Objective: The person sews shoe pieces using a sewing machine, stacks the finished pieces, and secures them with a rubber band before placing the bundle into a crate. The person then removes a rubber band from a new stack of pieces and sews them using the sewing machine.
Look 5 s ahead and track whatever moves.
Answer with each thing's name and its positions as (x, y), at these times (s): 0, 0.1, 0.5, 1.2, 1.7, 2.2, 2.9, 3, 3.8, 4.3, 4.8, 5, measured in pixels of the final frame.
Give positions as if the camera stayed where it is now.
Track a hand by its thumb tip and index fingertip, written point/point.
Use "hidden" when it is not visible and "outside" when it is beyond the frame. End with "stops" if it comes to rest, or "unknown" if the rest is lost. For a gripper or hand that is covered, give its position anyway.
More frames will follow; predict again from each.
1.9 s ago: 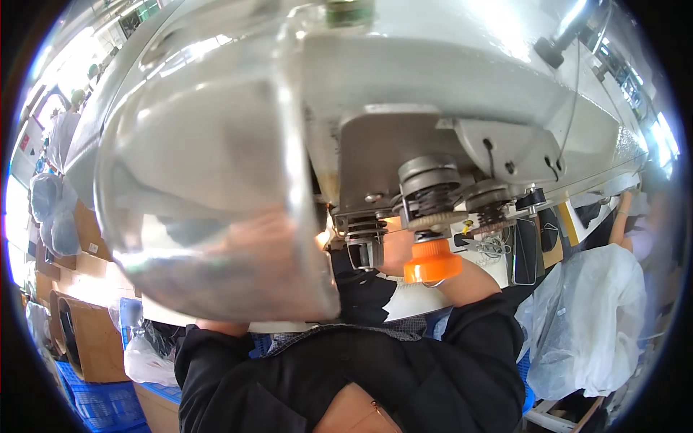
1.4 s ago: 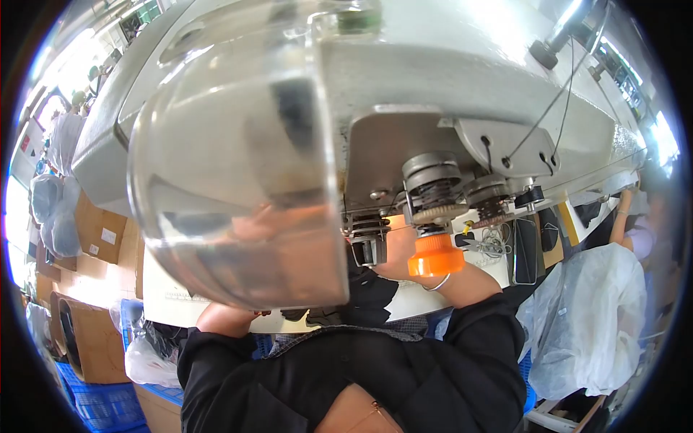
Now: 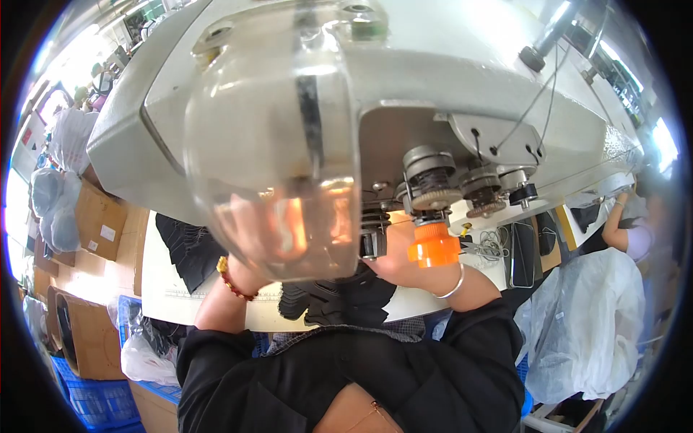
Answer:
black shoe upper piece: (352, 271) (332, 270) (270, 265) (211, 258) (225, 287) (225, 287) hidden hidden hidden hidden hidden hidden
black shoe upper piece: hidden hidden hidden (393, 206) (398, 206) (406, 211) hidden hidden (349, 271) stops
curved black shoe trim piece: hidden hidden hidden (299, 276) (299, 276) (305, 261) (323, 267) (328, 269) hidden hidden hidden hidden
left hand: (286, 220)/(288, 213) (269, 210)/(269, 197) (278, 167)/(277, 158) (190, 270)/(190, 269) (212, 278)/(202, 268) (302, 299)/(310, 286) (304, 256)/(313, 246) (307, 252)/(313, 242) (299, 245)/(300, 232) (307, 252)/(313, 240) (311, 249)/(316, 236) (324, 256)/(328, 244)
right hand: (369, 250)/(367, 242) (391, 248)/(402, 245) (408, 209)/(415, 204) (405, 204)/(404, 200) (399, 213)/(409, 194) (403, 209)/(411, 203) (368, 239)/(380, 238) (365, 240)/(382, 239) (360, 241)/(376, 228) (375, 226)/(375, 221) (378, 236)/(387, 234) (377, 230)/(387, 230)

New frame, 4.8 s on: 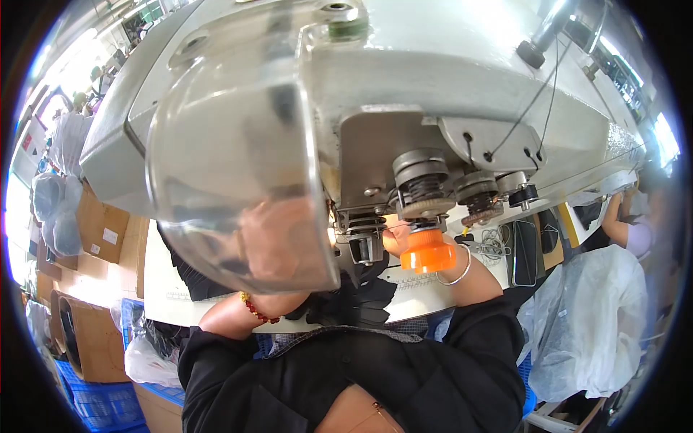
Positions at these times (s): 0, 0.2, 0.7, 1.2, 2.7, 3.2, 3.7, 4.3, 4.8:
black shoe upper piece: (352, 271) (351, 274) (354, 280) (357, 282) (349, 286) (349, 284) (354, 284) (348, 280) (350, 277)
left hand: (311, 250)/(316, 238) (324, 258)/(327, 246) (320, 250)/(328, 241) (309, 254)/(306, 251) (304, 244)/(307, 234) (309, 256)/(311, 245) (305, 246)/(298, 243) (312, 258)/(312, 250) (304, 254)/(318, 251)
right hand: (379, 236)/(387, 235) (377, 230)/(387, 230) (372, 237)/(372, 231) (351, 268)/(358, 257) (352, 259)/(355, 244) (351, 267)/(349, 249) (348, 260)/(345, 244) (356, 244)/(362, 241) (357, 248)/(348, 233)

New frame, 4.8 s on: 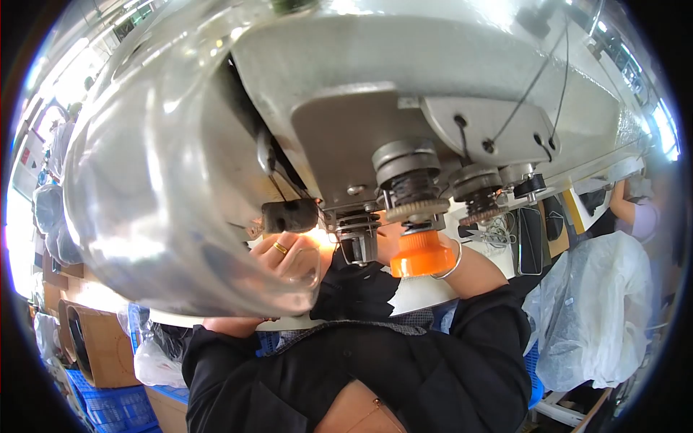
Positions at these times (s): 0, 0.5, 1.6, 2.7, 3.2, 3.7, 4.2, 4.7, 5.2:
black shoe upper piece: (350, 274) (349, 277) hidden hidden (237, 277) (226, 288) (226, 288) hidden hidden
black shoe upper piece: hidden hidden hidden hidden (397, 195) (385, 210) (368, 232) (341, 266) (344, 269)
curved black shoe trim piece: hidden hidden hidden (302, 273) (302, 273) (306, 253) (310, 260) (316, 262) hidden
left hand: (301, 251)/(316, 248) (308, 244)/(312, 233) (301, 236)/(296, 235) (227, 190)/(226, 184) (207, 291)/(205, 287) (305, 297)/(309, 284) (305, 287)/(310, 278) (300, 247)/(302, 243) (291, 246)/(299, 231)
right hand: (356, 243)/(345, 228) (354, 248)/(346, 227) (352, 251)/(336, 237) (404, 202)/(406, 191) (401, 203)/(405, 180) (410, 192)/(409, 183) (369, 231)/(378, 225) (360, 234)/(374, 233) (360, 234)/(375, 233)

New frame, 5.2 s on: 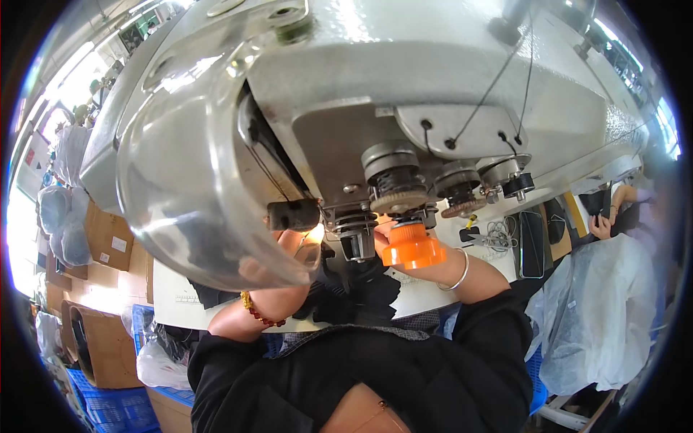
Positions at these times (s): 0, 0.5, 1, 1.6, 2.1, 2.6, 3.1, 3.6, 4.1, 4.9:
black shoe upper piece: (346, 271) (349, 270) (350, 272) (367, 283) (357, 280) (351, 281) stops
left hand: (295, 248)/(303, 233) (295, 247)/(303, 236) (302, 242)/(302, 227) (315, 255)/(319, 243) (324, 249)/(326, 246) (313, 246)/(317, 243) (307, 256)/(306, 248) (313, 258)/(313, 250) (305, 250)/(309, 231) (308, 254)/(311, 247)
right hand: (362, 237)/(377, 237) (365, 233)/(381, 233) (369, 224)/(378, 224) (369, 227)/(365, 223) (372, 228)/(379, 227) (348, 266)/(367, 254) (364, 253)/(361, 247) (362, 256)/(369, 254) (342, 266)/(362, 254) (347, 264)/(351, 250)

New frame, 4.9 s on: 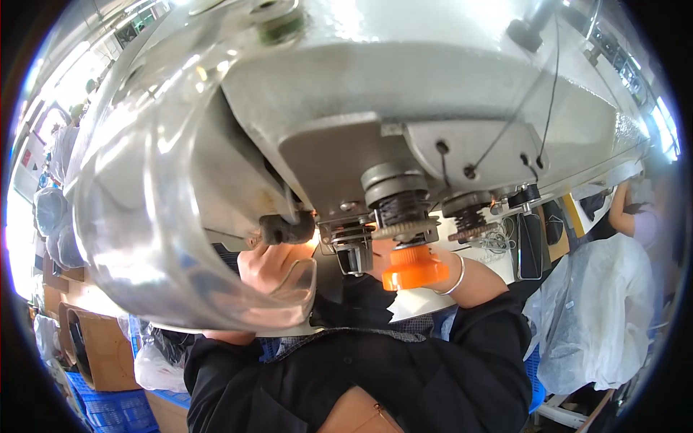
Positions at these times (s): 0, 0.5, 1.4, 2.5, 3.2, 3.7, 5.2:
black shoe upper piece: (346, 288) (350, 289) (347, 284) (350, 282) (365, 285) (335, 267) (223, 300)
left hand: (304, 259)/(306, 252) (306, 259)/(308, 248) (313, 260)/(322, 250) (310, 251)/(304, 249) (307, 247)/(299, 240) (270, 214)/(274, 207) (207, 301)/(206, 302)
right hand: (344, 270)/(348, 255) (346, 274)/(342, 254) (365, 248)/(365, 243) (350, 260)/(339, 244) (352, 257)/(340, 242) (353, 251)/(351, 251) (246, 302)/(227, 261)

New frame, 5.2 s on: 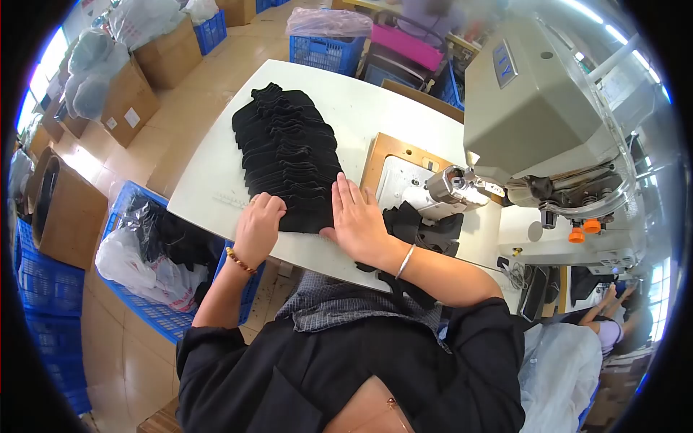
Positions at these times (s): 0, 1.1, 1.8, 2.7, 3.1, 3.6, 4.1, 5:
stack of black sewn shoe pieces: (286, 157) (277, 136) (285, 138) (269, 129) (267, 128) (266, 126) (264, 128) (278, 128)
left hand: (281, 212)/(282, 211) (297, 198)/(267, 143) (298, 190)/(268, 146) (293, 185)/(271, 139) (288, 177)/(265, 142) (286, 170)/(263, 140) (287, 175)/(267, 144) (289, 171)/(258, 129)
right hand: (326, 231)/(339, 183) (318, 199)/(315, 161) (280, 110)/(276, 104) (283, 114)/(282, 113) (279, 118)/(278, 116) (277, 119)/(278, 119) (272, 126)/(272, 126) (267, 85)/(279, 79)

